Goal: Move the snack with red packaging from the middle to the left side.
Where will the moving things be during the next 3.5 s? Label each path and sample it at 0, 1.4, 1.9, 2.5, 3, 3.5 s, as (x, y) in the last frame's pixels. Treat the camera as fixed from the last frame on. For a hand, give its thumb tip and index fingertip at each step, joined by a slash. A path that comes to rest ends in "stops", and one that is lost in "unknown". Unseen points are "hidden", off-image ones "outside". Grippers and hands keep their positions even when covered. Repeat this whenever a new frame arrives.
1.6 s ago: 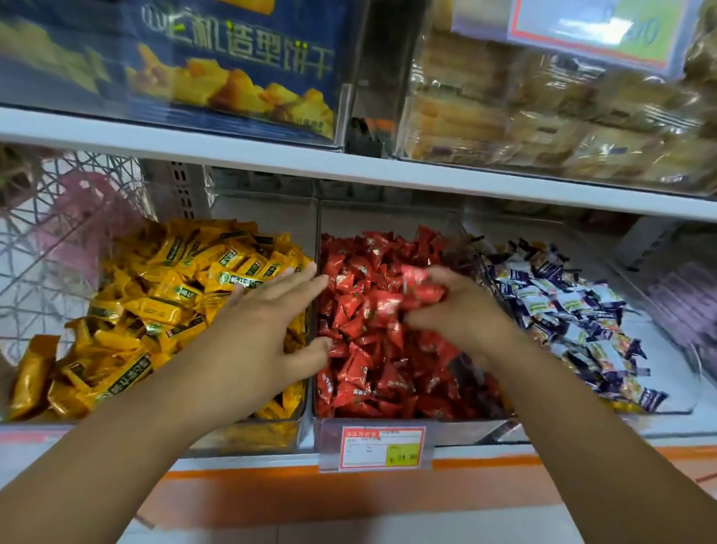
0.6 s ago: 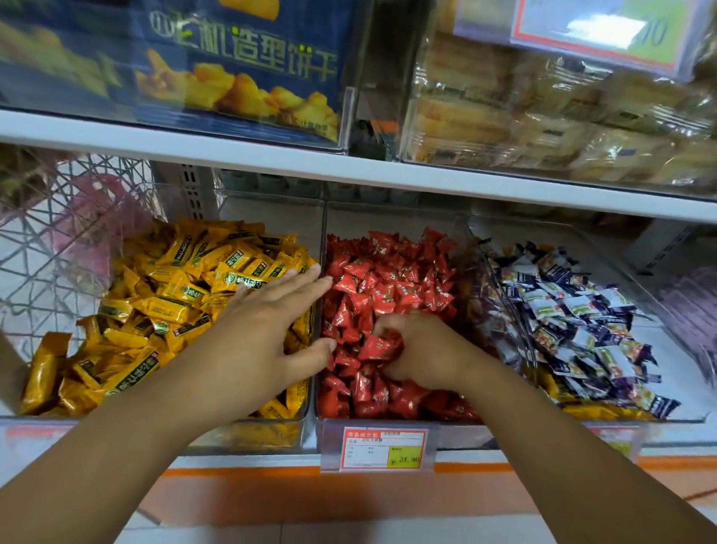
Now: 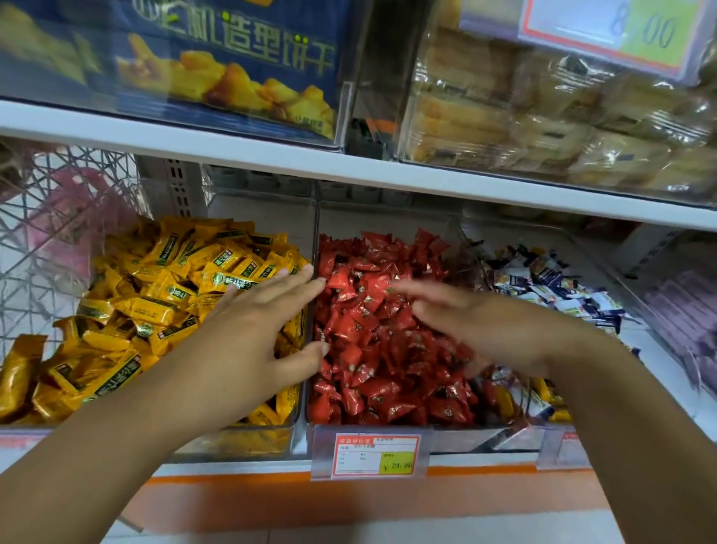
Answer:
small blue and white wrapped candy: hidden (417, 395) (426, 367) (436, 334) hidden hidden
left hand: (327, 350)/(337, 267) (329, 352)/(340, 273) (328, 353)/(337, 274) (331, 352)/(334, 266) (443, 414)/(465, 397) (427, 420)/(450, 407)
right hand: (411, 300)/(387, 277) (368, 285)/(374, 250) (399, 389)/(403, 373) (398, 340)/(407, 329) (515, 287)/(499, 265) (493, 313)/(475, 301)

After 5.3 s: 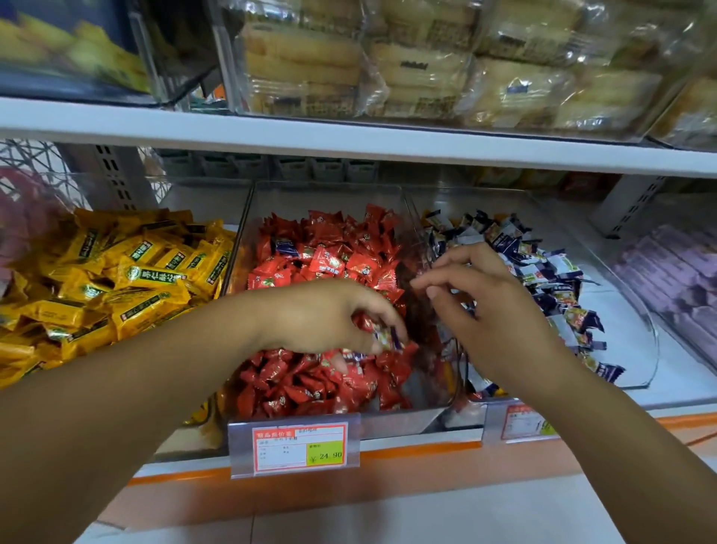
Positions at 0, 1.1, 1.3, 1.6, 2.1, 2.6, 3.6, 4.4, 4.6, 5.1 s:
small blue and white wrapped candy: (288, 248) (288, 248) (288, 248) (288, 248) (315, 253) (347, 259) hidden hidden hidden hidden
left hand: (390, 348)/(411, 341) (354, 333)/(375, 286) (304, 263)/(312, 219) (244, 290)/(243, 227) (244, 299)/(238, 227) (223, 308)/(220, 233) (212, 303)/(242, 240) (218, 303)/(250, 241) (220, 300)/(252, 250) (218, 308)/(249, 242)
right hand: (429, 290)/(410, 285) (512, 246)/(529, 218) (394, 276)/(368, 264) (257, 353)/(258, 286) (275, 258)/(282, 219) (341, 259)/(333, 239) (309, 373)/(310, 343) (286, 279)/(285, 257) (266, 304)/(264, 272) (279, 259)/(287, 257)

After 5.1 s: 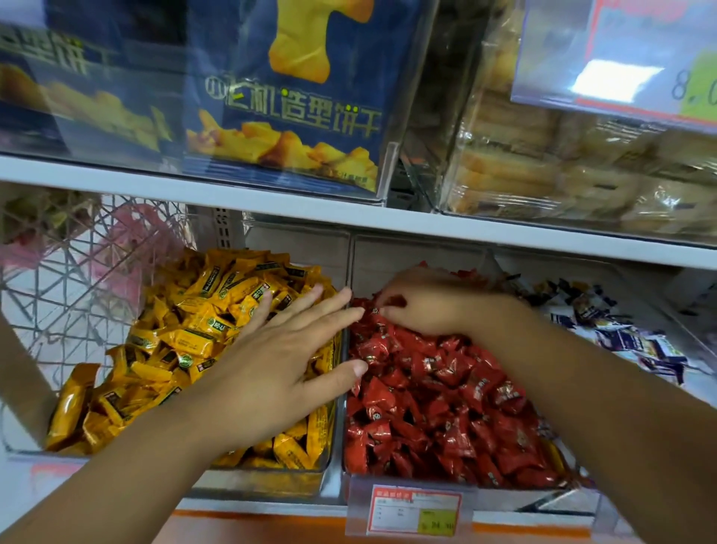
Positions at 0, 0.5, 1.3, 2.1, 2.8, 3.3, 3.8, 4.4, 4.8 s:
small blue and white wrapped candy: hidden hidden hidden hidden (400, 369) (413, 344) (424, 316) (450, 307) (446, 357)
yellow wrapped snack bar: hidden hidden hidden hidden (374, 377) (374, 377) (394, 327) hidden hidden
left hand: (366, 363)/(374, 299) (360, 359)/(368, 298) (363, 362)/(371, 296) (362, 363)/(371, 297) (373, 369)/(373, 296) (371, 367)/(376, 298) (392, 373)/(380, 284) (328, 325)/(321, 278) (360, 326)/(360, 259)
right hand: (374, 309)/(376, 307) (405, 360)/(396, 342) (393, 309)/(385, 295) (395, 324)/(381, 295) (408, 364)/(409, 294) (403, 344)/(382, 321) (386, 331)/(389, 303) (434, 305)/(418, 298) (436, 362)/(407, 341)

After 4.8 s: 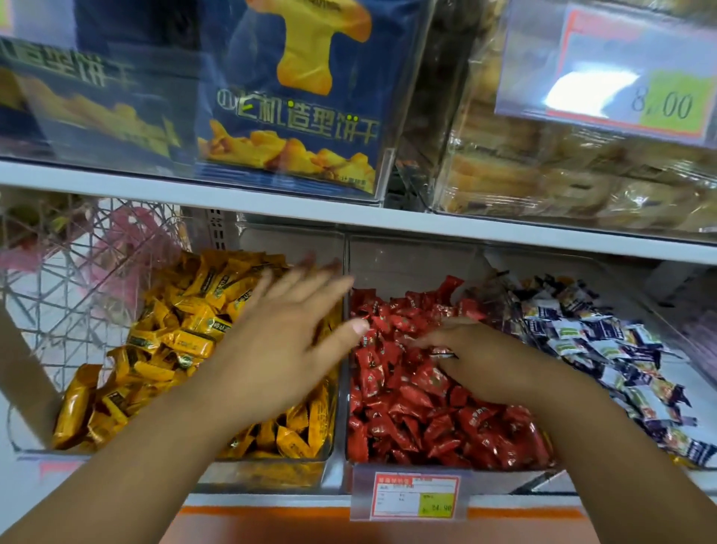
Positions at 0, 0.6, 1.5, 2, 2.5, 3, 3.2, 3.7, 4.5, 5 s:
small blue and white wrapped candy: (440, 352) (417, 332) hidden hidden hidden hidden hidden hidden hidden hidden
handful of red wrapped candies: hidden hidden hidden hidden hidden hidden hidden hidden (380, 348) (424, 320)
left hand: (360, 321)/(357, 259) (373, 368)/(379, 298) (389, 372)/(380, 291) (371, 362)/(375, 298) (367, 365)/(375, 306) (365, 363)/(375, 308) (364, 362)/(374, 307) (366, 362)/(378, 309) (362, 363)/(373, 307) (366, 362)/(375, 304)
right hand: (430, 357)/(402, 337) (397, 332)/(383, 318) (415, 429)/(405, 345) (409, 334)/(408, 285) (416, 366)/(407, 326) (380, 377)/(373, 355) (406, 354)/(394, 330) (370, 382)/(347, 348) (373, 367)/(363, 350) (410, 329)/(419, 295)

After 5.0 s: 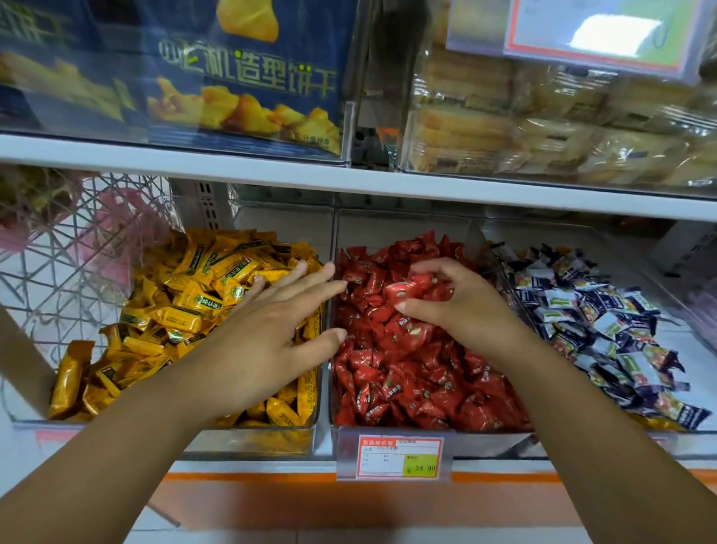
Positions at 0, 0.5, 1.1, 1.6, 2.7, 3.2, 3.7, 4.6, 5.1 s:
small blue and white wrapped candy: hidden hidden hidden hidden (401, 343) (410, 322) hidden hidden hidden
handful of red wrapped candies: hidden hidden (350, 355) (371, 302) hidden hidden hidden hidden hidden
left hand: (344, 331)/(357, 275) (347, 335)/(359, 280) (344, 332)/(360, 280) (342, 331)/(356, 276) (342, 334)/(356, 273) (346, 332)/(360, 270) (357, 331)/(360, 261) stops
right hand: (396, 301)/(406, 267) (337, 360)/(334, 337) (346, 394)/(329, 331) (359, 339)/(353, 310) (399, 344)/(392, 333) (410, 326)/(409, 319) (539, 266)/(539, 253) (431, 262)/(437, 248) (423, 253)/(439, 241)

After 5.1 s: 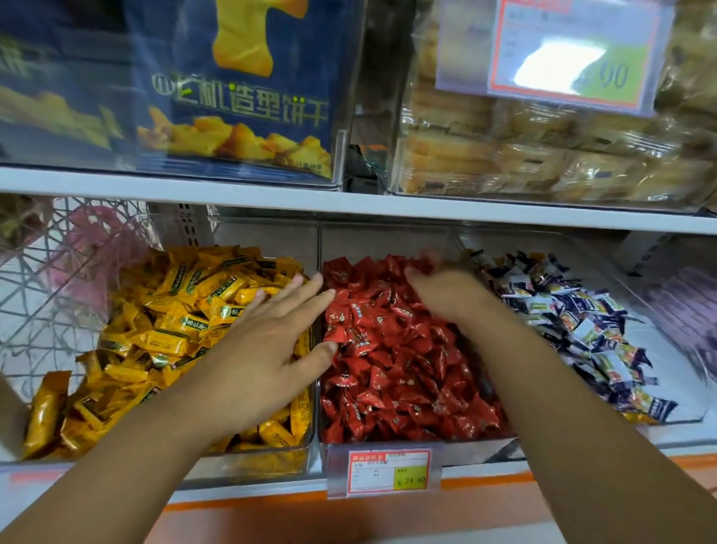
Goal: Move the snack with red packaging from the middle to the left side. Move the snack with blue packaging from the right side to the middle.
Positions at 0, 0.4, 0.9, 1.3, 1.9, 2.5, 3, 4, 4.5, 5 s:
yellow wrapped snack bar: hidden hidden hidden hidden (558, 393) (549, 372) (561, 355) (546, 339) (499, 330) (511, 333)
yellow wrapped snack bar: hidden hidden hidden hidden (597, 420) (597, 420) (597, 420) (584, 336) (521, 319) (522, 322)
left hand: (335, 342)/(343, 277) (335, 343)/(343, 278) (342, 345)/(343, 278) (369, 331)/(358, 264) (577, 386)/(558, 310) (564, 398)/(557, 320) (595, 382)/(573, 320) (593, 359)/(574, 324) (522, 336)/(521, 312) (530, 346)/(524, 326)
right hand: (407, 264)/(422, 250) (353, 311)/(350, 288) (375, 370)/(381, 321) (425, 300)/(399, 275) (568, 385)/(539, 373) (542, 384)/(538, 348) (573, 363)/(576, 326) (591, 349)/(599, 322) (526, 400)/(510, 382) (517, 406)/(521, 402)

